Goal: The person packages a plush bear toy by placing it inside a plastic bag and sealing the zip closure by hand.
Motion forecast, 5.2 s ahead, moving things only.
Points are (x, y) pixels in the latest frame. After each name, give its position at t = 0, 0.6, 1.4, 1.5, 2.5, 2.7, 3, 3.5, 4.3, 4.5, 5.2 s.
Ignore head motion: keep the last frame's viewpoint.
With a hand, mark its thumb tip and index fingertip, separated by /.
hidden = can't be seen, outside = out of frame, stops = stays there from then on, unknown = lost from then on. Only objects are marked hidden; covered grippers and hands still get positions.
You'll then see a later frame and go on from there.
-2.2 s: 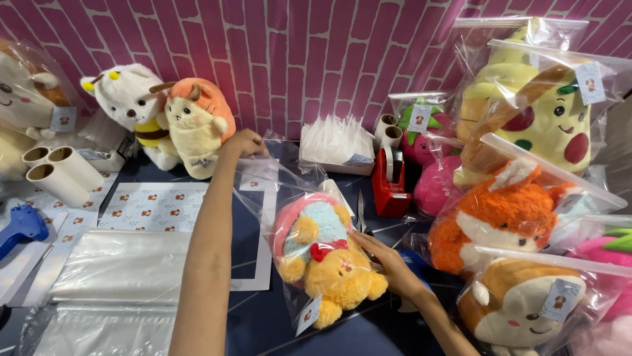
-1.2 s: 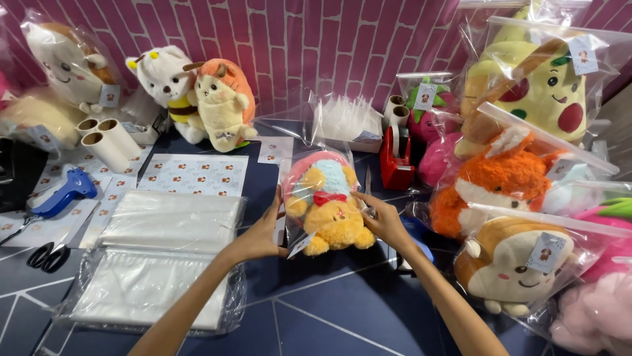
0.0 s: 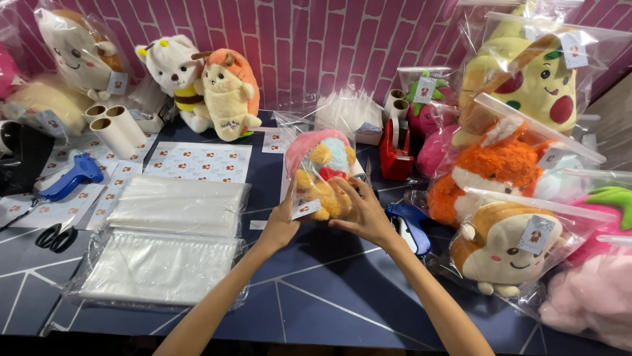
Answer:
yellow plush bear in pink pot: (321, 173) (323, 158) (327, 157) (324, 158) (312, 160) (314, 157) (315, 165) (311, 161) (314, 162) (312, 161) (308, 161)
clear plastic bag: (319, 163) (322, 168) (327, 170) (327, 168) (322, 176) (323, 176) (324, 178) (321, 173) (326, 177) stops
left hand: (300, 218)/(302, 178) (318, 234)/(305, 184) (318, 201)/(316, 202) (329, 209)/(329, 207) (347, 178)/(345, 153) (347, 178)/(349, 153) (332, 174)/(330, 146) (336, 173)/(333, 148) (304, 164)/(288, 159) (300, 167)/(251, 165) (344, 195)/(349, 192)
right hand: (328, 224)/(335, 180) (328, 199)/(333, 174) (330, 198)/(338, 178) (317, 189)/(346, 161) (322, 185)/(324, 178) (326, 180)/(327, 173) (321, 186)/(327, 160) (324, 185)/(330, 173) (327, 184)/(329, 166) (330, 182)/(328, 164) (334, 187)/(333, 171)

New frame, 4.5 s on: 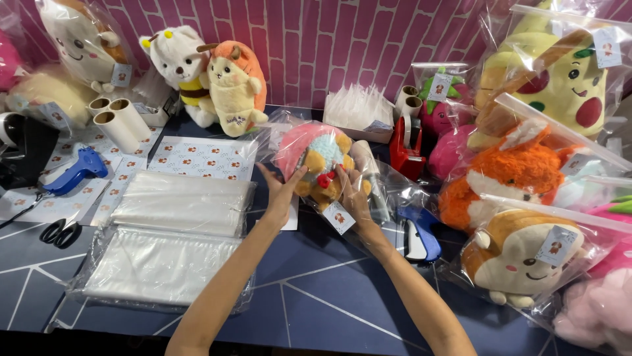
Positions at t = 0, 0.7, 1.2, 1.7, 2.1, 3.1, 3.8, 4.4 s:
yellow plush bear in pink pot: (318, 161) (314, 161) (318, 162) (315, 168) (309, 172) (311, 182) (317, 170) (333, 165)
clear plastic bag: (331, 176) (327, 179) (332, 179) (335, 185) (334, 186) (336, 190) (333, 141) (336, 128)
left hand: (306, 167)/(255, 164) (351, 198)/(356, 195) (287, 164)/(248, 163) (296, 166)/(284, 168) (262, 165)/(225, 171) (266, 164)/(279, 140) (305, 138)/(301, 139) (308, 132)/(306, 151)
right hand: (336, 183)/(335, 164) (340, 188)/(340, 171) (323, 193)/(336, 160) (336, 187)/(328, 170) (344, 205)/(347, 167) (339, 225)/(331, 226) (370, 164)/(366, 169) (359, 150)/(365, 142)

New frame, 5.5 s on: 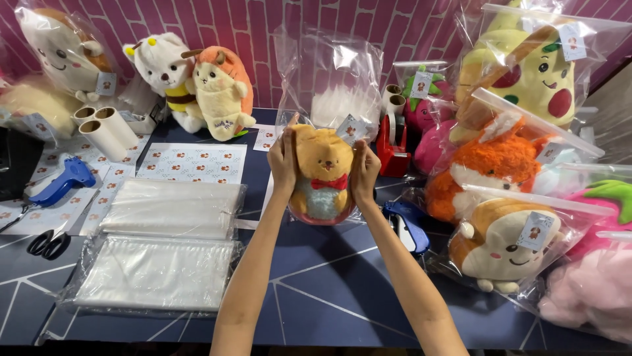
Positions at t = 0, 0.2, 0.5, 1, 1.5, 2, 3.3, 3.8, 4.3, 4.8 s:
clear plastic bag: (325, 133) (325, 130) (325, 120) (322, 127) (324, 124) (324, 125) (328, 141) (324, 132) stops
left hand: (291, 121)/(301, 124) (284, 128)/(291, 117) (258, 141)/(285, 130) (282, 155)/(293, 165) (276, 142)/(289, 130) (282, 112)/(285, 116) (275, 113)/(271, 115) (264, 95)/(270, 97) (264, 99)/(263, 94) (259, 90)/(262, 53)
right hand: (362, 143)/(351, 163) (367, 140)/(357, 161) (374, 150)/(350, 142) (354, 153)/(339, 155) (369, 154)/(357, 146) (372, 128)/(370, 134) (345, 151)/(356, 134) (389, 115)/(382, 111) stops

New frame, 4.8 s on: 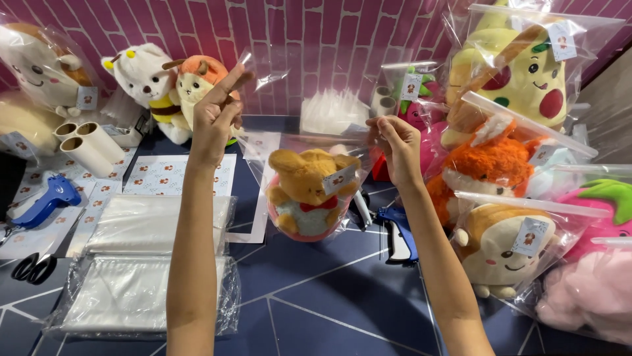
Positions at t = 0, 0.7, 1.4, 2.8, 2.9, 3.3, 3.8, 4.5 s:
yellow plush bear in pink pot: (309, 193) (307, 191) (308, 186) (306, 184) (303, 181) (294, 176) (283, 175) (297, 196)
clear plastic bag: (310, 146) (306, 140) (306, 138) (305, 164) (303, 161) (299, 161) (291, 156) (298, 185)
left hand: (240, 104)/(240, 66) (228, 84)/(234, 74) (224, 83)/(229, 69) (235, 95)/(243, 102) (234, 88)/(242, 96) (249, 94)/(243, 97) (343, 147)/(338, 149) (238, 139)/(233, 142)
right hand: (379, 122)/(370, 123) (380, 111)/(373, 112) (366, 145)/(364, 144) (379, 119)/(371, 119) (374, 121)/(368, 119) (356, 138)/(357, 141) (356, 140)/(354, 145) (372, 125)/(361, 134)

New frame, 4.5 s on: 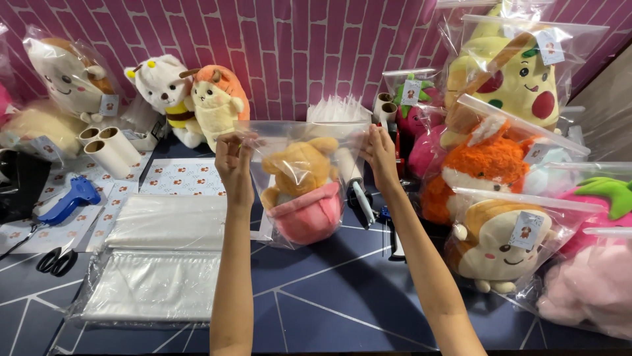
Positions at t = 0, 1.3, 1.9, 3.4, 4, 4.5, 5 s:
yellow plush bear in pink pot: (302, 191) (316, 179) stops
clear plastic bag: (303, 180) (317, 168) stops
left hand: (249, 136)/(245, 139) (271, 143)/(260, 120) (271, 139)/(265, 119) (267, 142)/(270, 124) (275, 144)/(265, 115) (273, 139)/(266, 113) (270, 137)/(262, 116)
right hand: (373, 125)/(363, 134) (379, 127)/(372, 113) (372, 130)/(370, 128) (379, 125)/(367, 131) (370, 125)/(365, 120) (376, 125)/(372, 120) (376, 139)/(376, 112)

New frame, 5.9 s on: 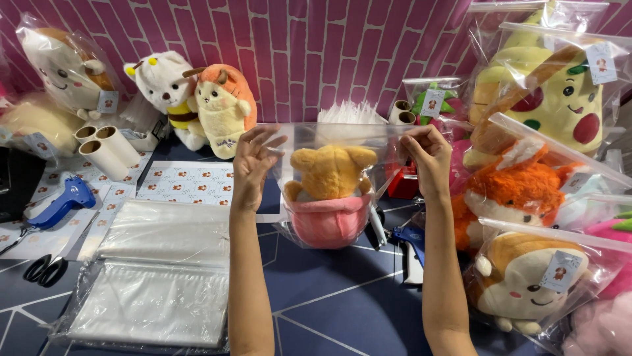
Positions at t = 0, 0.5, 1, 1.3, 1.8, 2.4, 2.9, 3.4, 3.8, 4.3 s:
left hand: (277, 154)/(265, 125) (271, 143)/(254, 122) (259, 144)/(253, 128) (271, 148)/(259, 126) (269, 144)/(265, 146) (267, 148)/(267, 164) (266, 138)/(256, 126) (276, 146)/(270, 134) (275, 144)/(268, 136) (269, 143)/(268, 135)
right hand: (402, 137)/(406, 136) (398, 142)/(397, 139) (400, 141)/(400, 142) (404, 140)/(406, 141) (410, 150)/(412, 136) (412, 148)/(415, 149) (409, 141)/(408, 134) (406, 133)/(406, 133) (405, 150)/(401, 130) (404, 148)/(409, 143)

